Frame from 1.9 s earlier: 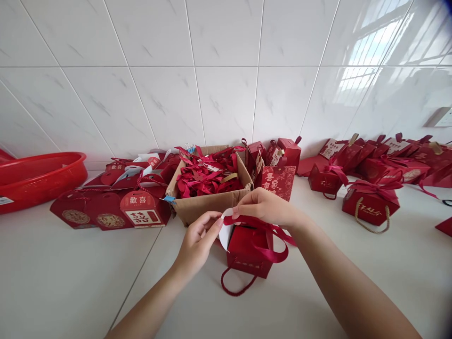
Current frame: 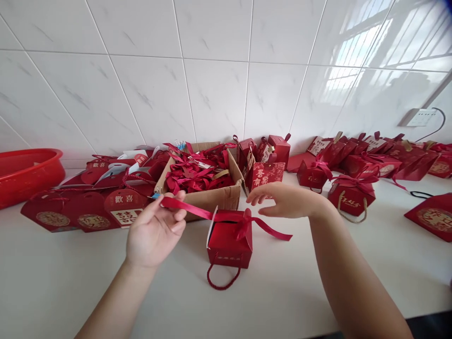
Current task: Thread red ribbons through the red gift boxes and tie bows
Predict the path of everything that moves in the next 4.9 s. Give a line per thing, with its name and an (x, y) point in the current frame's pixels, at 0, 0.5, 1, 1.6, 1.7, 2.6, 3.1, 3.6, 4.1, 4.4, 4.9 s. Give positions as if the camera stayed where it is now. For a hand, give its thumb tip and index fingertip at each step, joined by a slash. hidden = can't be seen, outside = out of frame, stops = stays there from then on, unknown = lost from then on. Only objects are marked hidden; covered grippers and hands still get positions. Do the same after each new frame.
small red gift box with red cord handle: (230, 241) (230, 241) (230, 241) (225, 245) (224, 243) (228, 251) (233, 242) stops
red satin ribbon: (230, 217) (211, 226) (225, 227) (228, 232) (228, 230) (237, 226) (237, 226) (237, 226) (235, 222) (227, 223) (227, 223)
left hand: (164, 199)/(166, 197) (112, 194)/(99, 207) (164, 233)/(145, 245) (176, 237)/(167, 252) (177, 240)/(170, 253) (195, 251)/(204, 246) (212, 232)/(214, 217) (212, 231)/(215, 213) (178, 221)/(185, 213) (167, 221)/(173, 211) (163, 229)/(173, 220)
right hand: (259, 214)/(247, 206) (255, 227)/(261, 225) (262, 226)/(268, 221) (258, 235)/(262, 232) (257, 237)/(260, 233) (256, 278)/(247, 282) (258, 227)/(251, 235) (254, 221)/(250, 218) (262, 211)/(265, 215) (272, 210)/(277, 214) (278, 216)/(283, 221)

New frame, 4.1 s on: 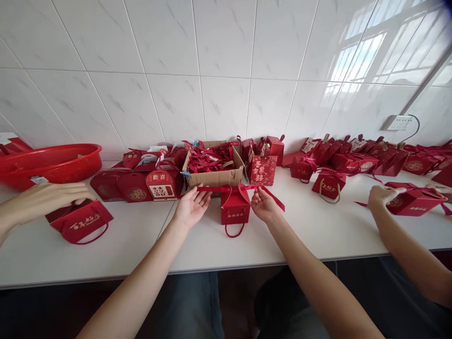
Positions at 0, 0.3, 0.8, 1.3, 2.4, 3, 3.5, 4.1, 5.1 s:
red satin ribbon: (237, 189) (232, 188) (231, 188) (233, 188) (221, 147) (224, 142) (225, 141) (227, 143) (245, 133)
left hand: (198, 189)/(202, 185) (191, 189)/(195, 182) (188, 194)/(195, 189) (196, 167)/(201, 166) unknown
right hand: (256, 187)/(258, 190) (263, 186)/(266, 189) (268, 190)/(271, 193) (272, 169)/(274, 170) (247, 144)/(245, 142) (244, 140)/(246, 128) (246, 139)/(247, 133) (250, 133)/(250, 136) (249, 136)/(243, 136)

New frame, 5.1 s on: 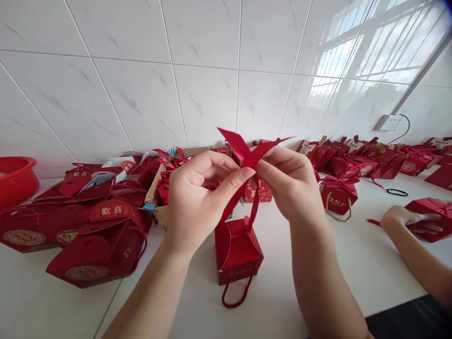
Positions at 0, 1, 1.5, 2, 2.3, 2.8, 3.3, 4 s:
red satin ribbon: (249, 162) (247, 178) (241, 196) (236, 192) (234, 189) (240, 178) (236, 223) (236, 236)
left hand: (251, 169)/(241, 173) (242, 188)/(239, 182) (235, 192)/(238, 196) (231, 190)/(242, 188) (234, 187)/(236, 185) (214, 181)/(220, 176) (160, 232)/(170, 234) (152, 269)/(162, 272)
right hand: (253, 159)/(240, 158) (249, 167)/(246, 183) (251, 192)/(240, 196) (249, 183)/(235, 190) (248, 183)/(234, 187) (265, 171)/(260, 183) (295, 207)/(290, 211) (298, 236)/(302, 248)

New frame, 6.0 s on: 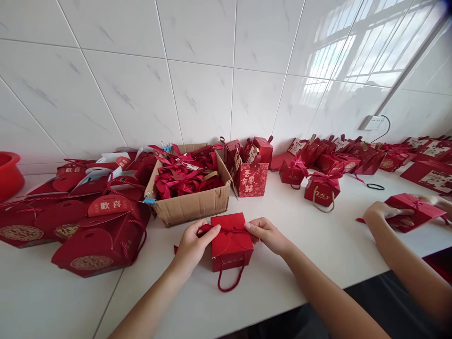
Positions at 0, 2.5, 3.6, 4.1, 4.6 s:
left hand: (221, 225)/(214, 234) (218, 224)/(206, 237) stops

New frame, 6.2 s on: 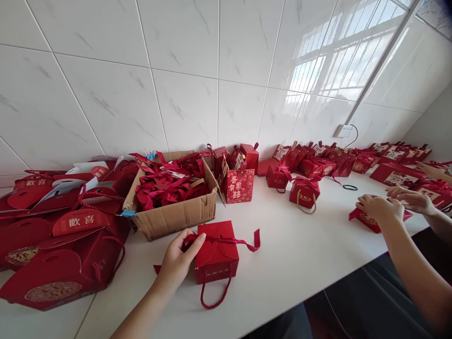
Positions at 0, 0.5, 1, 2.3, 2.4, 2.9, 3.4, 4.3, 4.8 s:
small red gift box with red cord handle: (216, 252) (216, 253) (217, 255) (216, 256) (219, 256) (223, 263) stops
left hand: (205, 234)/(192, 249) (205, 234)/(194, 249) (204, 235)/(194, 248) (203, 239)/(194, 243) (202, 239)/(194, 233) (225, 227)/(226, 226) (203, 233)/(202, 225) (209, 235)/(197, 251) (207, 240)/(196, 253)

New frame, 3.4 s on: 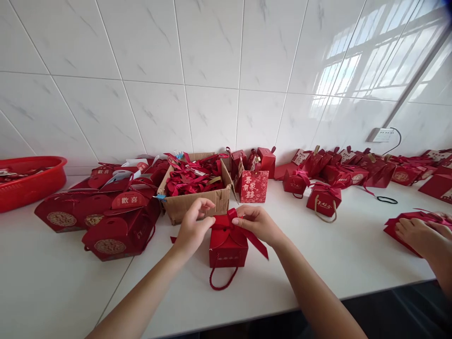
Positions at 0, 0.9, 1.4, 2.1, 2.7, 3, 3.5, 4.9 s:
left hand: (215, 218)/(215, 211) (220, 222)/(210, 234) (218, 225)/(209, 235) (225, 216)/(226, 222) (236, 206)/(235, 213) (238, 207)/(239, 210) (232, 205)/(230, 210) (234, 205)/(234, 204)
right hand: (232, 221)/(233, 224) (234, 218)/(234, 225) (231, 220)/(231, 226) (231, 225)/(226, 227) (234, 227)/(230, 236) (236, 226)/(231, 229) (234, 221)/(230, 228) (230, 228)/(229, 223)

